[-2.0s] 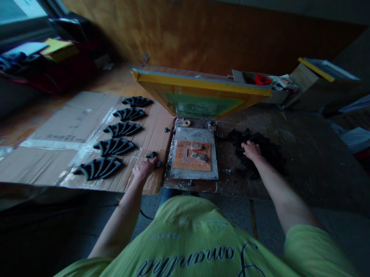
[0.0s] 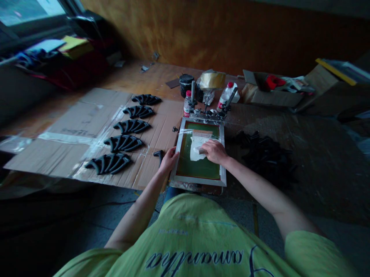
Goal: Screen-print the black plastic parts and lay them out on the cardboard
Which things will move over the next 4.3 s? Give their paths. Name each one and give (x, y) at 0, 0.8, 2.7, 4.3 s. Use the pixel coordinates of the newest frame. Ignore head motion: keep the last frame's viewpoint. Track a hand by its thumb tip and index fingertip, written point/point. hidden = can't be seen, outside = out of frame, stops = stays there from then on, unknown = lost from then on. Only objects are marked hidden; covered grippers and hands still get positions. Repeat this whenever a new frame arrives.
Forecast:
yellow-edged screen printing frame: (199, 152) (218, 106) (203, 151) (216, 104)
small squeegee: (204, 149) hidden (205, 130) (205, 130)
left hand: (180, 152)/(178, 148) (163, 102)/(178, 110) (173, 143)/(177, 142) (164, 103)/(177, 107)
right hand: (204, 154)/(202, 155) (218, 141)/(221, 143) unknown

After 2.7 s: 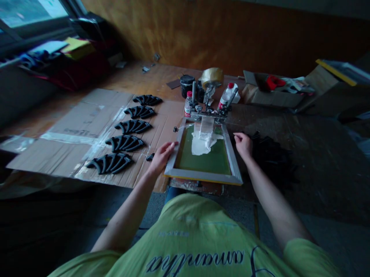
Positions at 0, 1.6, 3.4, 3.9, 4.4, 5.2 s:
yellow-edged screen printing frame: (204, 151) (217, 104) (217, 98) (201, 152) (203, 150) (205, 144)
small squeegee: (206, 127) (206, 127) (206, 127) (206, 127) (205, 154) (208, 119)
left hand: (174, 143)/(177, 142) (165, 103)/(178, 107) (164, 89)/(177, 96) (180, 155)/(175, 147) unknown

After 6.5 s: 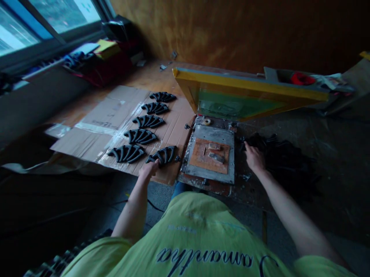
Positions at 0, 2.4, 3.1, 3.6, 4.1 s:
yellow-edged screen printing frame: (237, 94) (229, 112) (242, 96) stops
black plastic part: hidden (212, 152) (152, 160) (148, 165) hidden
black plastic part: hidden hidden hidden (257, 152) (209, 151)
left hand: (162, 157)/(160, 164) (177, 101)/(188, 103) (166, 155)/(168, 162) (155, 163)/(153, 171) (173, 159)/(165, 157)
right hand: (245, 152)/(243, 145) (225, 145)/(228, 146) (250, 158)/(247, 154) (249, 154)/(253, 148) (212, 150)/(209, 151)

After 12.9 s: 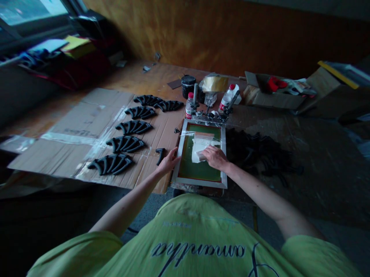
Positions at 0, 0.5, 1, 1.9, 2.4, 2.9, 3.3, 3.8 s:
yellow-edged screen printing frame: (201, 154) (201, 154) (214, 128) (220, 102) (220, 102) (206, 148) (201, 154) (201, 154)
small squeegee: (203, 154) (206, 156) (211, 111) (211, 111) (211, 111) (211, 111) (204, 142) (202, 158)
black plastic part: hidden hidden (205, 155) (174, 157) (155, 158) stops
black plastic part: hidden hidden hidden (250, 153) (206, 153) hidden hidden hidden
left hand: (181, 158)/(178, 150) (182, 157)/(179, 150) (170, 116)/(177, 119) unknown
right hand: (207, 155)/(204, 156) (203, 160)/(201, 160) (226, 133)/(227, 137) (246, 153)/(256, 150) (210, 154)/(206, 151) (231, 141)/(227, 137) (202, 146)/(204, 144) (206, 158)/(201, 158)

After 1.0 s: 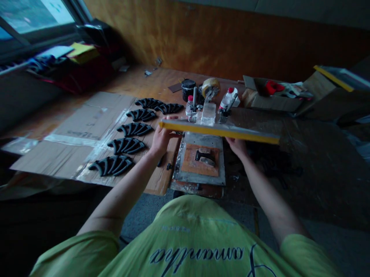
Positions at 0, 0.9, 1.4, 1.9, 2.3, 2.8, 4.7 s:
yellow-edged screen printing frame: (213, 129) (219, 105) (219, 105) (206, 150) (200, 156) (200, 155) (224, 104)
small squeegee: (209, 112) (209, 112) (209, 112) (209, 112) (203, 143) (201, 158) hidden
black plastic part: (204, 156) (174, 158) (155, 159) stops
black plastic part: hidden (249, 154) (205, 154) hidden hidden hidden (146, 159)
right hand: (225, 135)/(226, 139) (245, 154)/(254, 152) (209, 155)/(205, 152) (230, 143)/(226, 138) (202, 148)/(203, 145) (205, 159)/(201, 159) (241, 164)/(232, 160)

